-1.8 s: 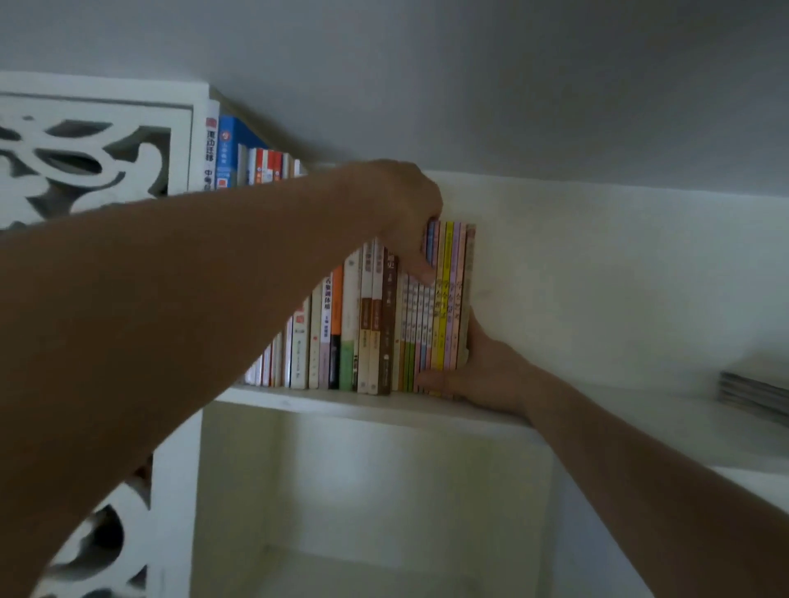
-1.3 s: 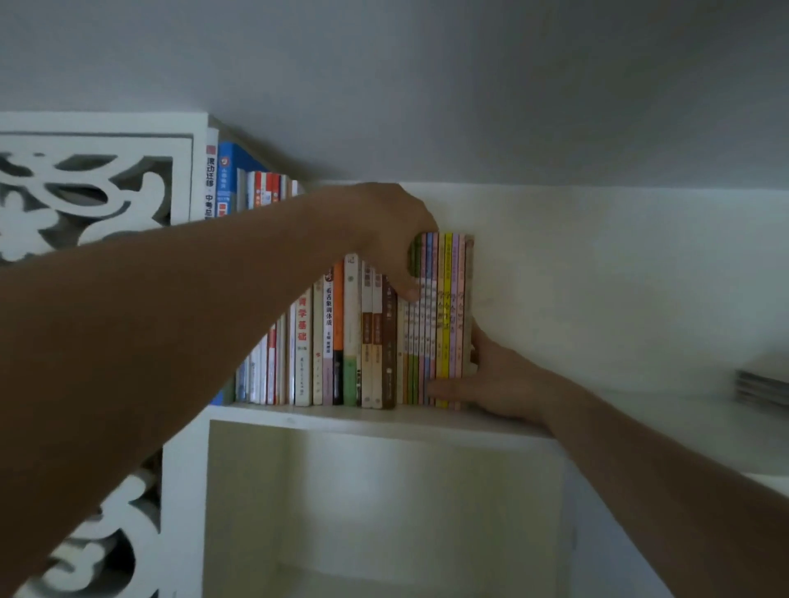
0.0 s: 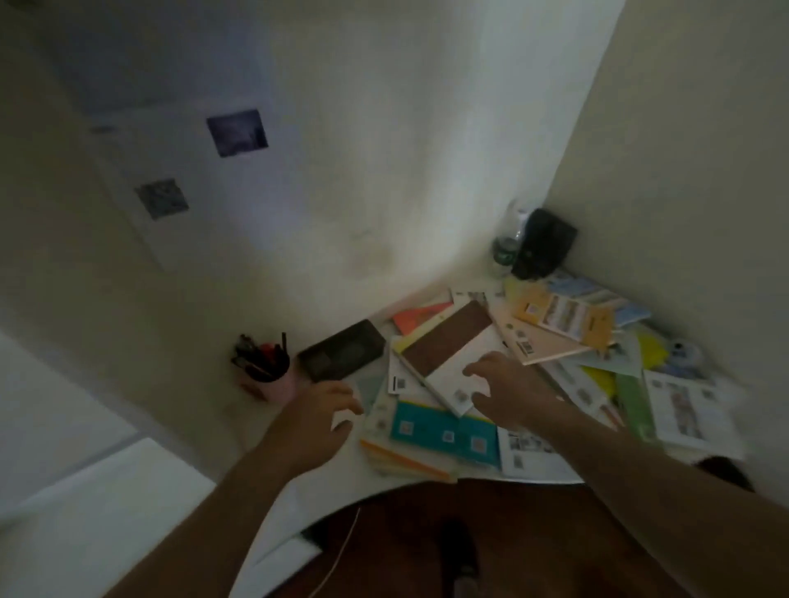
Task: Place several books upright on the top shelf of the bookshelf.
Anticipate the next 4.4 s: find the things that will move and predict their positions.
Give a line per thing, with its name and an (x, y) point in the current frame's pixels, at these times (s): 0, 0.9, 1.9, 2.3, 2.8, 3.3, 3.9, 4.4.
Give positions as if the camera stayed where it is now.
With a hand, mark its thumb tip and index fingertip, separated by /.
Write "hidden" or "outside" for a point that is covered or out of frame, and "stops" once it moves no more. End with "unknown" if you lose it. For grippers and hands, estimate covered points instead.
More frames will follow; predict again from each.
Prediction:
orange and white idiom book: (563, 317) (562, 313) (506, 295) (499, 296) (473, 179) hidden hidden hidden
left hand: (354, 420)/(365, 407) (502, 372)/(492, 352) (478, 288)/(483, 281) (496, 313)/(489, 309) (457, 229)/(475, 185) unknown
right hand: (469, 393)/(461, 370) (565, 345)/(573, 319) (510, 323)/(505, 314) (508, 322)/(505, 310) (499, 177)/(473, 177) unknown

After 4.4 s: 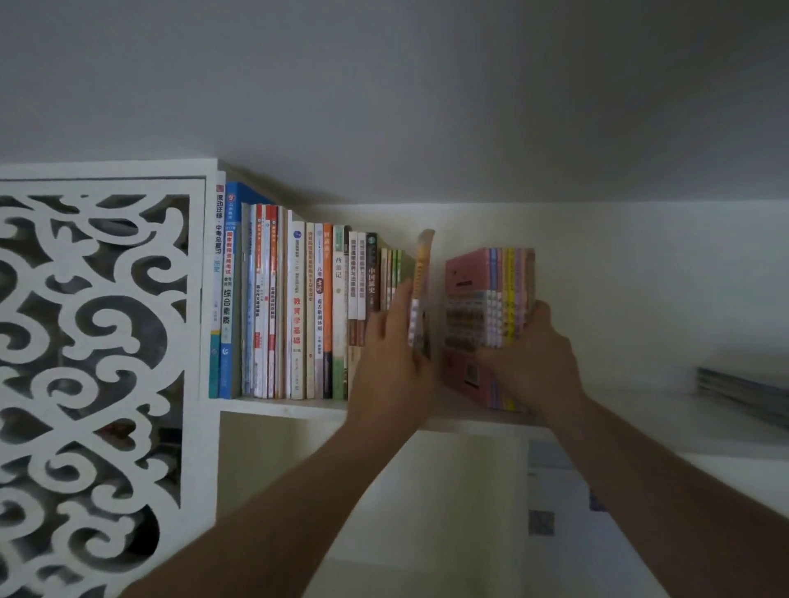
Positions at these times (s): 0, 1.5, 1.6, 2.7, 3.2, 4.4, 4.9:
orange and white idiom book: (419, 308) (401, 323) stops
blue and white idiom book: hidden hidden hidden outside outside outside (361, 419)
bunch of thin colorful books: (496, 327) (418, 321) stops
left hand: (424, 346)/(407, 282) (421, 406)/(412, 365) (459, 494)/(452, 448) outside outside outside (382, 460)/(374, 421)
right hand: (478, 350)/(516, 318) (448, 403)/(450, 378) (505, 492)/(481, 450) outside outside outside (470, 365)/(475, 339)

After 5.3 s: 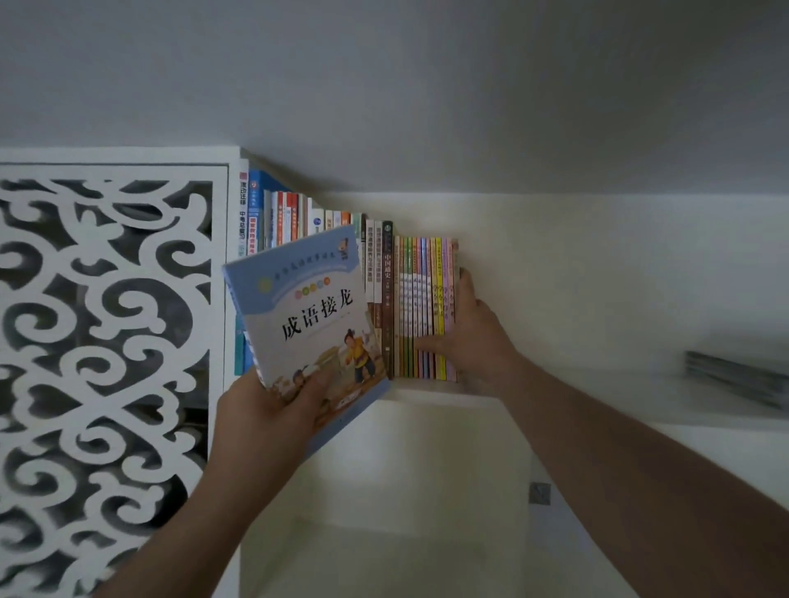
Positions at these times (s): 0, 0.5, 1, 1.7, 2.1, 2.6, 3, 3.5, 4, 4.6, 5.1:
orange and white idiom book: (414, 308) (414, 308) (430, 305) (474, 298) (419, 296) (419, 296) hidden hidden hidden hidden hidden
blue and white idiom book: (311, 335) (347, 313) (349, 324) (450, 293) (413, 300) (414, 287) hidden hidden hidden hidden hidden
bunch of thin colorful books: (432, 308) (457, 306) (450, 306) (500, 291) (436, 290) (440, 297) (440, 297) hidden hidden hidden hidden
left hand: (329, 374)/(320, 354) (363, 347)/(352, 332) (363, 358)/(353, 343) (461, 324)/(435, 275) (423, 341)/(419, 330) (451, 356)/(450, 303) (434, 307)/(418, 254) outside outside outside outside
right hand: (408, 346)/(450, 269) (431, 332)/(495, 270) (427, 342)/(487, 272) (466, 334)/(510, 299) (409, 330)/(456, 294) (449, 375)/(459, 337) (453, 370)/(454, 329) outside outside outside outside

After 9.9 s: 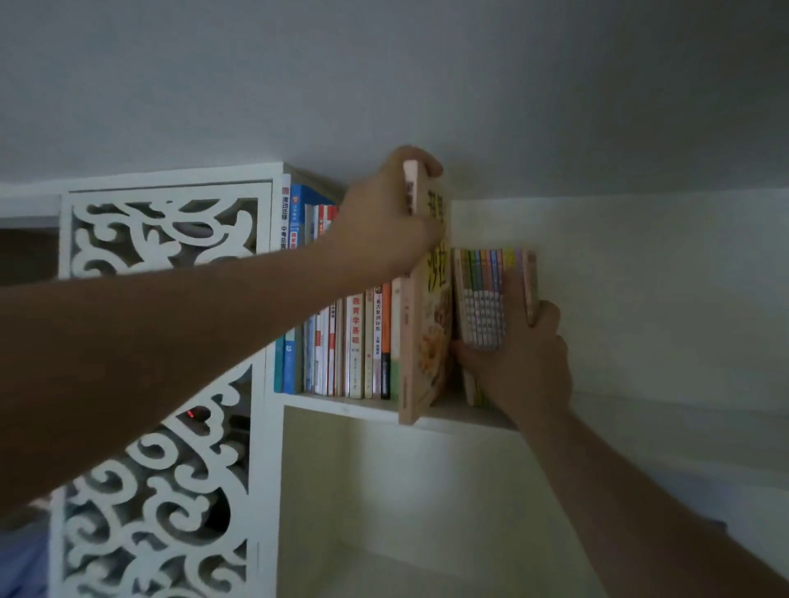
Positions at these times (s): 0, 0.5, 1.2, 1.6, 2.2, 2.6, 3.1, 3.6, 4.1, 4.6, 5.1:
peach salad cookbook: (425, 296) (297, 269) (322, 274) (378, 292) (440, 324) (415, 331) (408, 334) stops
bunch of thin colorful books: (491, 318) (475, 311) (480, 307) (499, 293) (538, 323) (494, 320) (491, 330) (486, 320) (509, 358) stops
bunch of brown and white spined books: (411, 299) (411, 299) (426, 309) (460, 304) (523, 318) (484, 311) (446, 321) (435, 339) hidden hidden hidden
left hand: (431, 236)/(438, 176) (298, 201)/(304, 129) (310, 205)/(315, 121) (365, 229)/(376, 156) (463, 253)/(452, 220) (425, 291)/(402, 227) (434, 287)/(437, 239) (455, 280)/(450, 227) outside outside outside
right hand: (451, 344)/(518, 271) (389, 346)/(475, 260) (413, 347)/(489, 259) (424, 329)/(506, 260) (483, 356)/(581, 263) (442, 361)/(544, 258) (472, 376)/(513, 323) (474, 384)/(506, 354) outside outside outside

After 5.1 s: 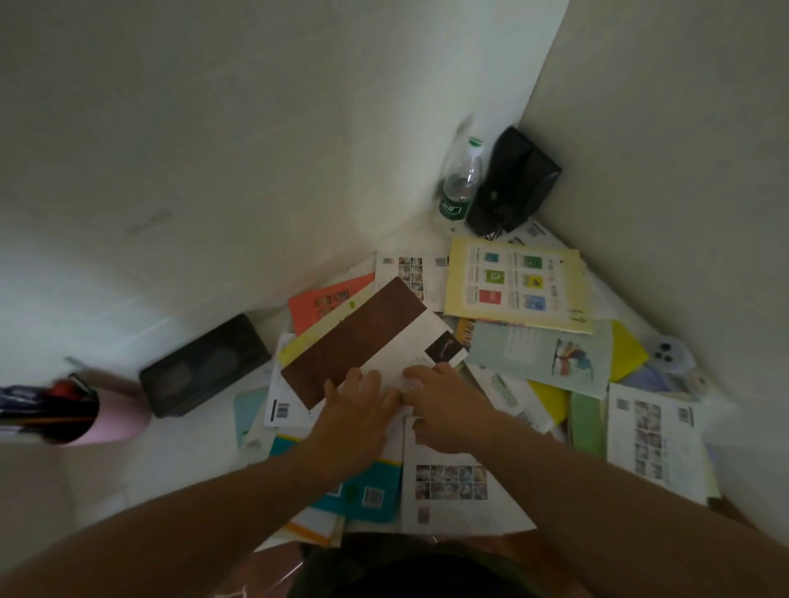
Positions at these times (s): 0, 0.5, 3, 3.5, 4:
brown and white Chinese textbook: (372, 351) (362, 329) hidden hidden hidden
left hand: (381, 434)/(389, 394) (371, 362)/(377, 314) unknown
right hand: (417, 418)/(400, 394) (438, 354)/(434, 316) unknown

